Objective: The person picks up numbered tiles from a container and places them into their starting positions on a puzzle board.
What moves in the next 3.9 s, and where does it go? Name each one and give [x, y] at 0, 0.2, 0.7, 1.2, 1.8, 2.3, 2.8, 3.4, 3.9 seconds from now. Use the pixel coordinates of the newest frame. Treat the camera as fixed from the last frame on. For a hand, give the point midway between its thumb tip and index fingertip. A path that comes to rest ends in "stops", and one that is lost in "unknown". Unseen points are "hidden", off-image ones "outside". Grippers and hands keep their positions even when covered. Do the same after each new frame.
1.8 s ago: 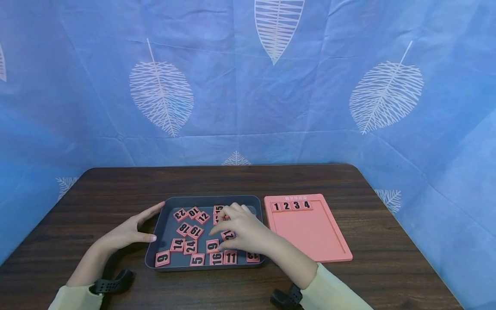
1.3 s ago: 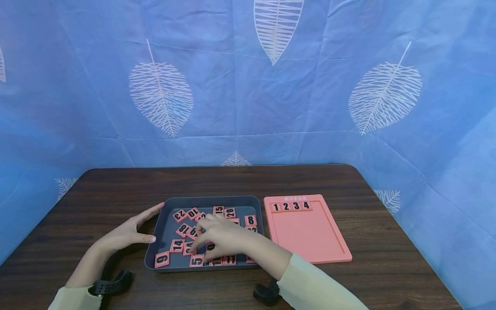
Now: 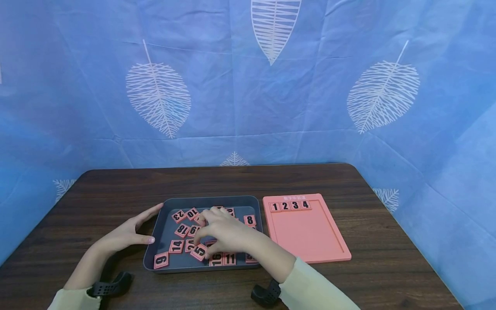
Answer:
pink number 5 tile: [199, 251] [206, 248] [235, 232] [263, 218] [296, 200] [314, 201] [317, 203] [315, 204] hidden
right hand: [205, 253] [211, 250] [240, 234] [270, 220] [302, 203] [320, 201] [323, 203] [322, 204] [309, 197]

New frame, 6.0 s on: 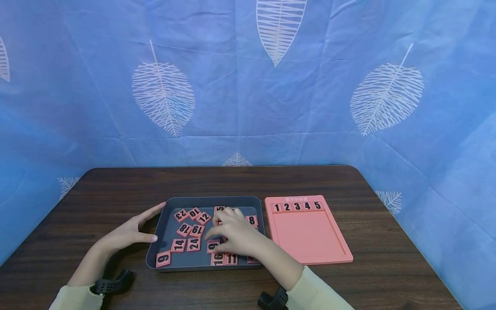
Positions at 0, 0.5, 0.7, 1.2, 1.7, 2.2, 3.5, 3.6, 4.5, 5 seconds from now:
pink number 6 tile: [213, 246] [214, 244] [214, 243] [213, 243] [227, 232] [264, 224] [281, 218] stops
right hand: [213, 248] [217, 245] [217, 246] [217, 244] [232, 232] [268, 225] [287, 218] [287, 217] [287, 213] [271, 209]

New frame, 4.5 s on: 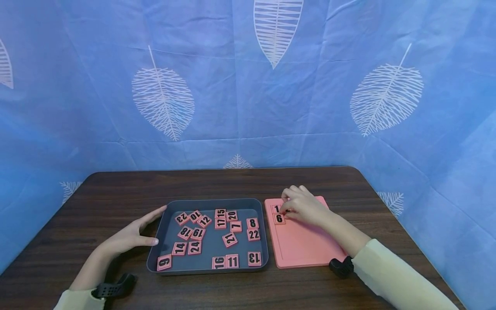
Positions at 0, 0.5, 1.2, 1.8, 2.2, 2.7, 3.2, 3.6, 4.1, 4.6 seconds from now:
pink number 7 tile: [236, 226] [236, 226] [236, 226] [235, 225] [236, 228] [236, 229] [248, 217] [274, 209] [289, 215] [288, 217]
right hand: [287, 215] [272, 212] [240, 227] [239, 228] [240, 231] [240, 232] [253, 221] [278, 215] [294, 218] [293, 219]

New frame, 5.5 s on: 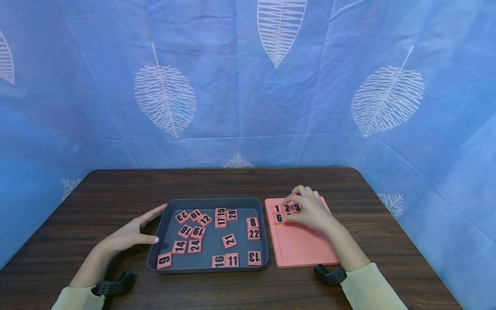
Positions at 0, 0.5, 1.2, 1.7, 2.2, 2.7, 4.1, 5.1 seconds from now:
pink number 8 tile: [253, 222] [253, 222] [253, 222] [252, 222] [252, 218] [265, 210] [300, 217] hidden
right hand: [288, 214] [267, 215] [258, 220] [258, 224] [258, 220] [272, 213] [306, 218] [281, 212]

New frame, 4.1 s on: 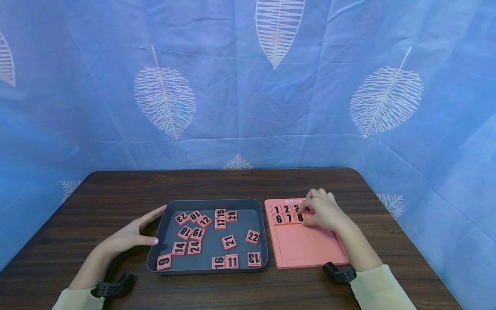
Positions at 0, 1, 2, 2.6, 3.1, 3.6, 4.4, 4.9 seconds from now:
right hand: [306, 219] [280, 212] [199, 252] [175, 261] [168, 264] [166, 264] [170, 263] [177, 259]

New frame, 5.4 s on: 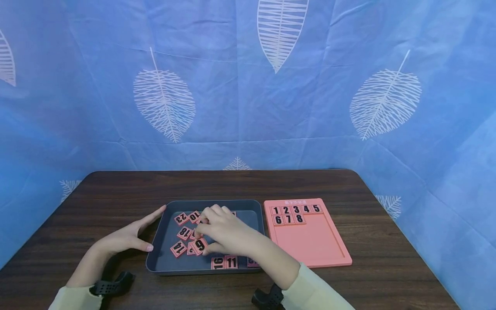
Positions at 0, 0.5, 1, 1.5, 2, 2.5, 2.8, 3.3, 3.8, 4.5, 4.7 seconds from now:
pink number 9 tile: [199, 245] [245, 231] [282, 222] [304, 217] [311, 218] stops
right hand: [205, 249] [251, 233] [288, 226] [309, 219] [316, 219] [315, 220] [312, 218] [279, 217] [238, 218] [204, 218] [201, 218]

